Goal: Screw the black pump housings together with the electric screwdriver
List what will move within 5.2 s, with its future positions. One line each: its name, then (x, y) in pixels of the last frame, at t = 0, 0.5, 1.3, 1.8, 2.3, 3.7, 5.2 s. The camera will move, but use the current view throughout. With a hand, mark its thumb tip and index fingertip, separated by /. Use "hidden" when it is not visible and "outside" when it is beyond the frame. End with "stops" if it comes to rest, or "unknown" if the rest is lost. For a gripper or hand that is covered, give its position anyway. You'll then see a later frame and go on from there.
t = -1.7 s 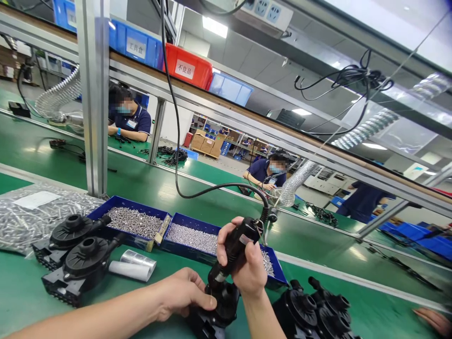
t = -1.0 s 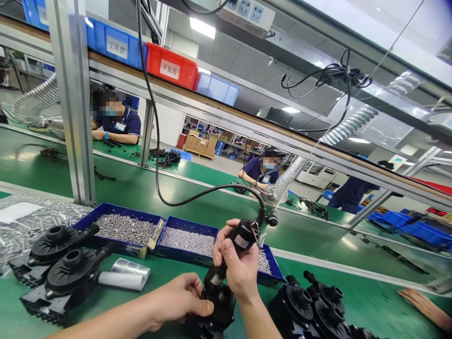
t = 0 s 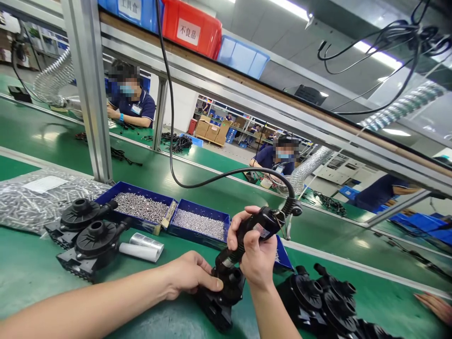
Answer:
black electric screwdriver: (249, 238) (247, 240) (247, 236) (250, 233) (249, 226) (265, 238) (255, 243)
black pump housing: (222, 295) (223, 295) (224, 294) (222, 283) (222, 283) (231, 292) (229, 304)
left hand: (226, 289)/(209, 279) (223, 288)/(211, 273) (225, 293)/(213, 275) (188, 256)/(191, 261) (187, 260)/(194, 261) (211, 287)/(213, 280) (215, 288)/(216, 280)
right hand: (252, 229)/(247, 213) (259, 229)/(246, 211) (235, 221)/(242, 214) (235, 215)/(244, 212) (233, 215)/(242, 212) (252, 217)/(258, 219) (239, 233)/(243, 228)

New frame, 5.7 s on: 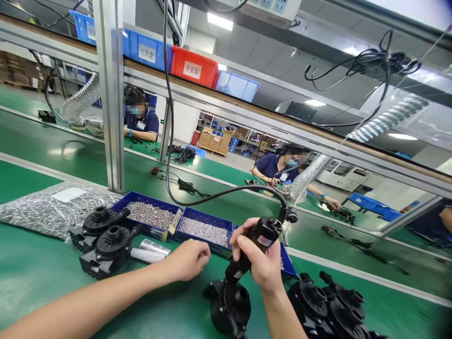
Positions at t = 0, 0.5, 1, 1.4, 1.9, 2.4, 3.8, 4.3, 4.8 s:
black electric screwdriver: (254, 245) (253, 239) (254, 240) (256, 240) (259, 242) (263, 245) (247, 251) (251, 252) (260, 253)
black pump housing: (230, 307) (230, 307) (230, 307) (229, 298) (229, 298) (232, 298) hidden hidden hidden
left hand: (205, 266)/(208, 267) (197, 273)/(199, 273) (206, 280)/(209, 282) (212, 296)/(211, 289) (222, 304)/(211, 293) (230, 303)/(215, 296) unknown
right hand: (239, 233)/(244, 228) (239, 225)/(245, 224) (241, 224)/(247, 223) (243, 221)/(249, 221) (247, 228)/(248, 228) (252, 237)/(256, 233) (260, 244)/(234, 219) (232, 247)/(232, 228) (247, 238)/(244, 228)

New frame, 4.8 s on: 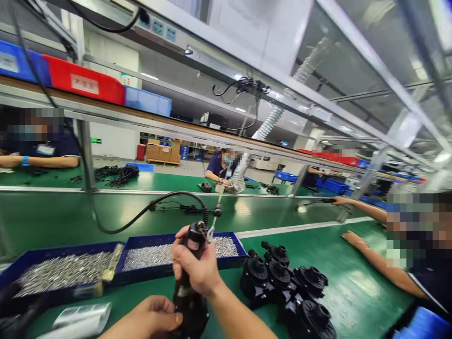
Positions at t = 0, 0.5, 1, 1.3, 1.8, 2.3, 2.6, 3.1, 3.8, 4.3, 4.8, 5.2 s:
black electric screwdriver: (190, 259) (184, 254) (181, 257) (178, 260) (182, 260) (184, 257) (187, 249) (189, 247) (190, 244) (192, 247) stops
right hand: (172, 252)/(176, 240) (171, 249)/(173, 242) (178, 251)/(173, 241) (197, 246)/(172, 238) (165, 259)/(170, 248) (167, 258)/(173, 248) (173, 236)/(180, 231) (172, 235)/(183, 230) (174, 234)/(185, 231) (177, 234)/(185, 235) (180, 235)/(185, 237) (180, 240)/(184, 237)

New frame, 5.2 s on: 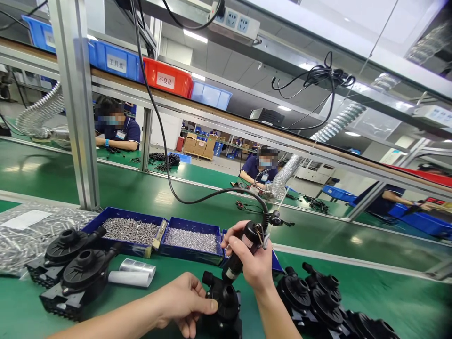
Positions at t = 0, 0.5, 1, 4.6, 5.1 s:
black electric screwdriver: (243, 249) (246, 250) (237, 255) (238, 254) (252, 257)
left hand: (225, 310)/(205, 305) (225, 315)/(206, 300) (226, 312)/(207, 301) (225, 336)/(216, 277) outside/(215, 272)
right hand: (231, 234)/(232, 233) (235, 232)/(239, 233) (228, 237)/(232, 236) (221, 256)/(223, 246) (234, 246)/(240, 241)

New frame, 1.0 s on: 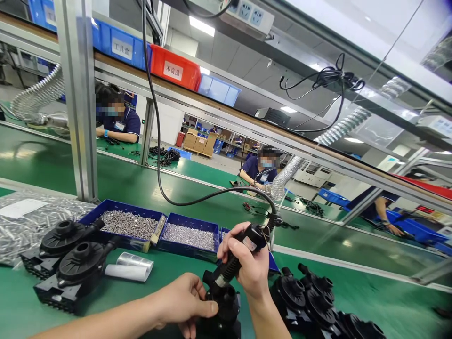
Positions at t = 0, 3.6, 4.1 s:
black electric screwdriver: (239, 254) (241, 254) (256, 258)
black pump housing: (222, 314) (215, 309) (211, 308)
left hand: (224, 310)/(204, 298) (223, 333)/(213, 274) (222, 338)/(213, 269)
right hand: (231, 237)/(234, 236) (224, 255)/(225, 245) (238, 246)/(243, 241)

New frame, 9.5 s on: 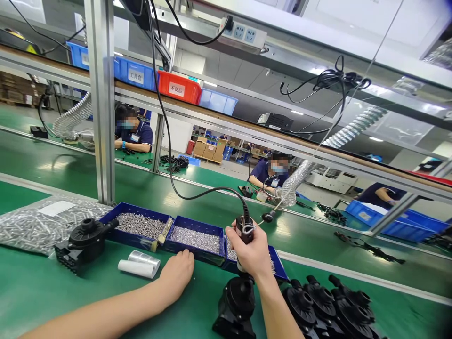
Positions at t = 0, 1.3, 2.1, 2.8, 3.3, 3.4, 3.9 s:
black electric screwdriver: (244, 240) (267, 248) (257, 250) (257, 249) (253, 250) (254, 250) (240, 247)
black pump housing: (237, 306) (241, 311) (243, 311) (242, 310) (240, 308) (239, 308) (237, 320)
left hand: (182, 264)/(189, 262) (231, 297)/(217, 300) (233, 311)/(223, 299) (228, 316)/(228, 303) (234, 315)/(221, 297) (235, 315)/(222, 297) (230, 308)/(217, 292)
right hand: (227, 226)/(232, 229) (249, 231)/(254, 234) (249, 245)/(247, 239) (249, 245)/(247, 239) (245, 253)/(243, 241) (246, 256)/(243, 244) (230, 226)/(232, 224)

